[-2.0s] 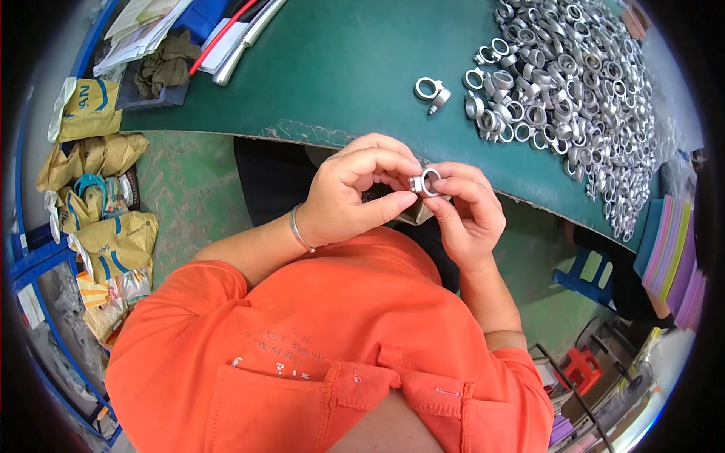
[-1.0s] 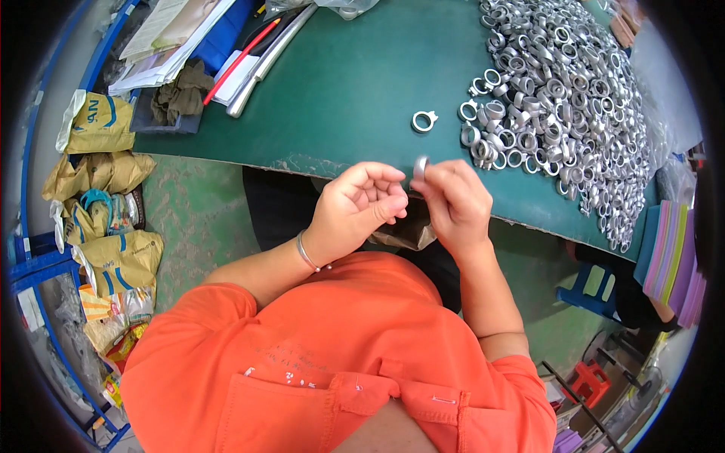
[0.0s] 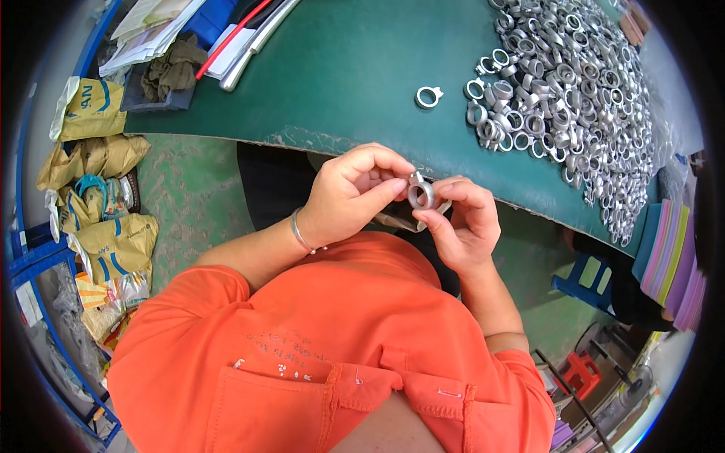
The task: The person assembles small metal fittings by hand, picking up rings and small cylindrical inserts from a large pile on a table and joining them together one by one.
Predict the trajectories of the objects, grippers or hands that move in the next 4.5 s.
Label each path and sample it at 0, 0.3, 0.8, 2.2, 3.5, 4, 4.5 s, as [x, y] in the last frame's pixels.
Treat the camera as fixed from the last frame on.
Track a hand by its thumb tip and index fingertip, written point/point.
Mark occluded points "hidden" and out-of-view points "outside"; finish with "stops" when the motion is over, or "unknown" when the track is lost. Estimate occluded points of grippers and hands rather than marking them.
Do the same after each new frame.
silver metal ring fitting: [427, 97] [427, 97] [427, 97] [425, 188] hidden hidden hidden
silver metal ring fitting: [476, 114] [476, 114] [476, 114] [476, 114] [425, 177] [434, 183] [418, 204]
left hand: [399, 183]/[409, 166] [405, 201]/[414, 177] [397, 212]/[399, 204] [400, 192]/[406, 178] [417, 191]/[416, 177] [409, 188]/[407, 174] [400, 197]/[403, 190]
right hand: [416, 210]/[440, 189] [433, 195]/[441, 175] [418, 199]/[420, 195] [435, 202]/[443, 172] [421, 189]/[428, 182] [436, 200]/[456, 167] [403, 219]/[419, 209]

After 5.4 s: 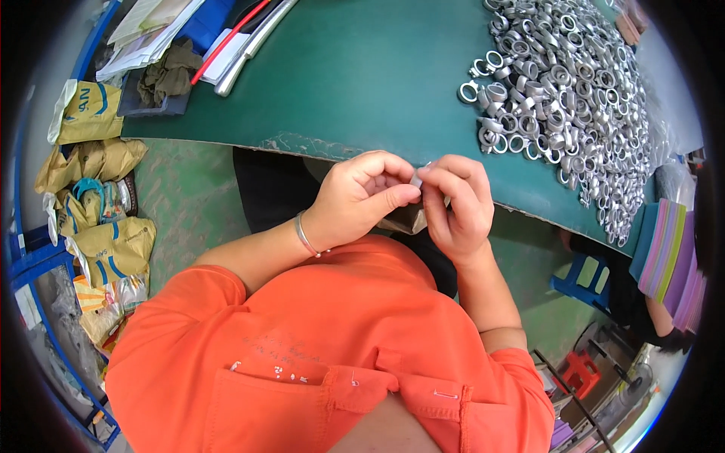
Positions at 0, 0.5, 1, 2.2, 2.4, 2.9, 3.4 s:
silver metal ring fitting: [418, 178] [416, 176] [421, 188] [443, 180] [446, 182] [461, 200] hidden
left hand: [406, 191]/[414, 177] [398, 180]/[410, 162] [395, 176]/[405, 166] [426, 185]/[428, 160] [423, 193]/[424, 166] [431, 196]/[433, 188] [415, 187]/[418, 179]
right hand: [430, 177]/[430, 168] [415, 183]/[427, 170] [402, 201]/[422, 189] [448, 171]/[437, 158] [442, 176]/[428, 174] [450, 185]/[449, 174] [451, 177]/[464, 169]

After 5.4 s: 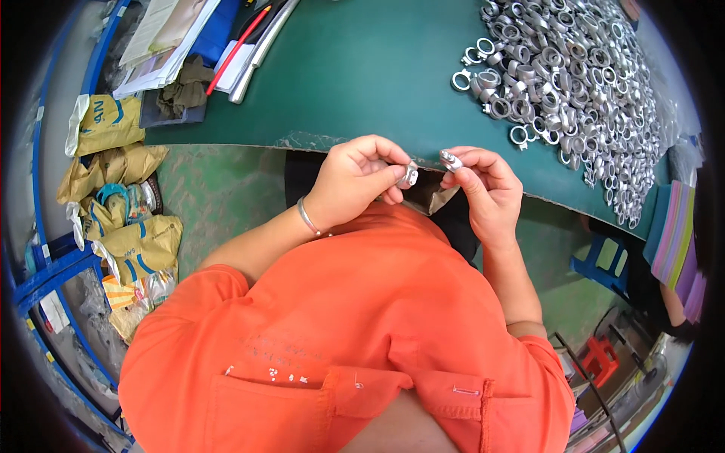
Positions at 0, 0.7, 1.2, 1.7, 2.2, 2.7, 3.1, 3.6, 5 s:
silver metal ring fitting: [408, 176] [406, 173] [406, 190] [419, 191] hidden hidden hidden hidden hidden
silver metal ring fitting: [451, 161] [450, 172] [449, 175] hidden hidden hidden hidden hidden hidden
silver metal ring fitting: [519, 136] [519, 136] [519, 136] [519, 136] [456, 158] [431, 194] hidden hidden hidden
silver metal ring fitting: hidden hidden hidden hidden hidden hidden hidden [434, 110] [394, 109]
left hand: [401, 171]/[406, 165] [404, 165]/[409, 158] [398, 179]/[405, 177] [412, 188]/[409, 177] [413, 187]/[417, 173] [421, 201]/[416, 192] [400, 207]/[404, 185] [408, 197]/[412, 180] [444, 184]/[448, 174]
right hand: [458, 168]/[456, 156] [451, 169]/[449, 159] [448, 172]/[449, 163] [467, 171]/[468, 169] [460, 169]/[464, 165] [449, 186]/[436, 177] [449, 98]/[463, 66] [426, 149]/[433, 135] [455, 173]/[453, 164]

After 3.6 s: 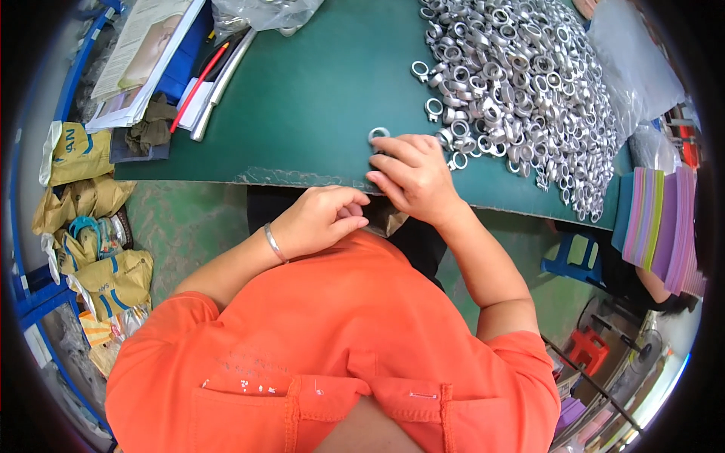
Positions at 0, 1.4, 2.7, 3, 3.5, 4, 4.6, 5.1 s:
silver metal ring fitting: hidden [434, 156] [384, 193] [387, 200] [391, 203] [388, 205] hidden hidden
silver metal ring fitting: hidden [407, 164] [407, 164] [407, 164] [407, 164] [407, 164] [407, 164] [394, 193]
silver metal ring fitting: [378, 136] [340, 139] stops
left hand: [362, 221]/[364, 204] [391, 205]/[395, 196] [378, 208]/[380, 195] [372, 212]/[379, 208] [374, 210]/[376, 193] [368, 192]/[373, 193] [360, 218]/[365, 214] [377, 200]/[383, 180]
right hand: [374, 174]/[380, 160] [402, 194]/[400, 186] [392, 209]/[390, 201] [379, 221]/[398, 211] [385, 213]/[404, 204] [384, 218]/[396, 195] [418, 184]/[424, 167] [389, 203]/[412, 182]

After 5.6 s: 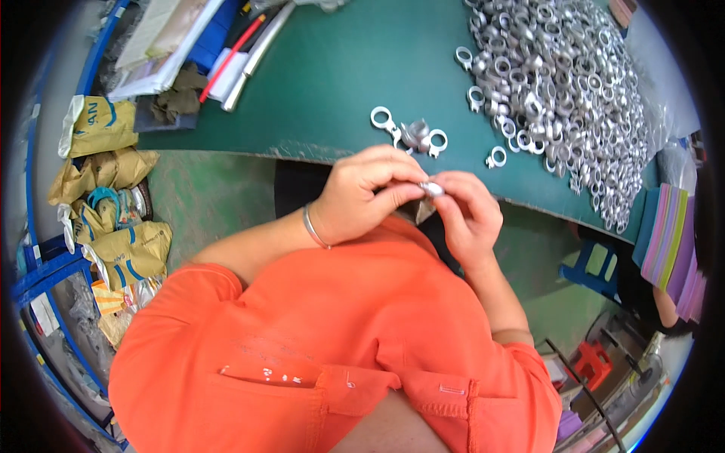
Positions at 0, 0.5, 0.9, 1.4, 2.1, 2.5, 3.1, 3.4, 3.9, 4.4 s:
silver metal ring fitting: [497, 156] [497, 156] [490, 158] [447, 176] [439, 192] hidden hidden hidden hidden hidden
silver metal ring fitting: [436, 142] [436, 142] [436, 142] [436, 142] [436, 142] [437, 141] [427, 184] [428, 191] [405, 191] hidden
silver metal ring fitting: [418, 130] [418, 130] [418, 130] [418, 130] [418, 130] [418, 130] [418, 130] [418, 130] [418, 130] [429, 149]
left hand: [416, 189]/[423, 177] outside [405, 87]/[406, 74] [434, 186]/[437, 178] [415, 193]/[419, 182] [397, 205]/[402, 195] [409, 177]/[418, 168] [403, 182]/[415, 171] [391, 192]/[398, 189] [406, 173]/[409, 163]
right hand: [430, 199]/[438, 188] [486, 174]/[490, 169] [491, 163]/[503, 154] [446, 188]/[453, 181] [447, 208]/[457, 182] [453, 159]/[448, 144] [436, 195]/[441, 174] [432, 201]/[437, 186] [427, 192]/[428, 180] [427, 166]/[434, 157]

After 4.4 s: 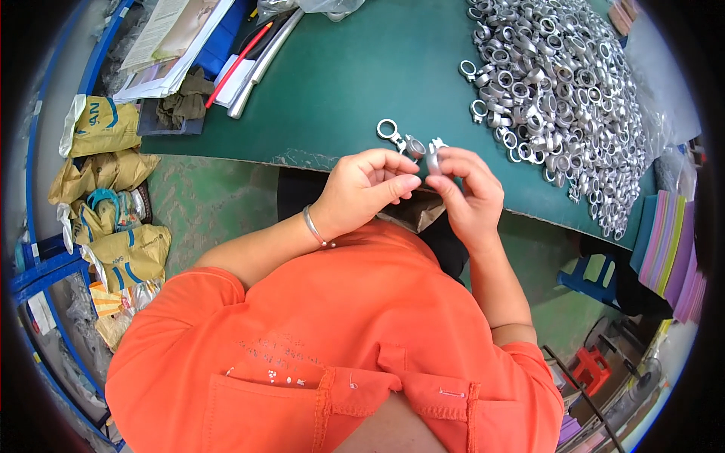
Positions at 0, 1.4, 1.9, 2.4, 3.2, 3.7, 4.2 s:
silver metal ring fitting: [434, 160] [423, 185] [420, 197] hidden hidden hidden hidden
silver metal ring fitting: [415, 148] [415, 148] [415, 148] [412, 146] [418, 185] [419, 189] hidden
left hand: [410, 182]/[413, 173] [410, 196]/[413, 190] [405, 207]/[408, 201] [396, 192]/[394, 187] [401, 171]/[405, 166] [402, 182]/[405, 173] outside
right hand: [430, 176]/[438, 168] [431, 197]/[432, 189] [428, 206]/[427, 184] [423, 158]/[424, 151] [416, 199]/[443, 174] [418, 203]/[440, 179] [445, 175]/[448, 173]

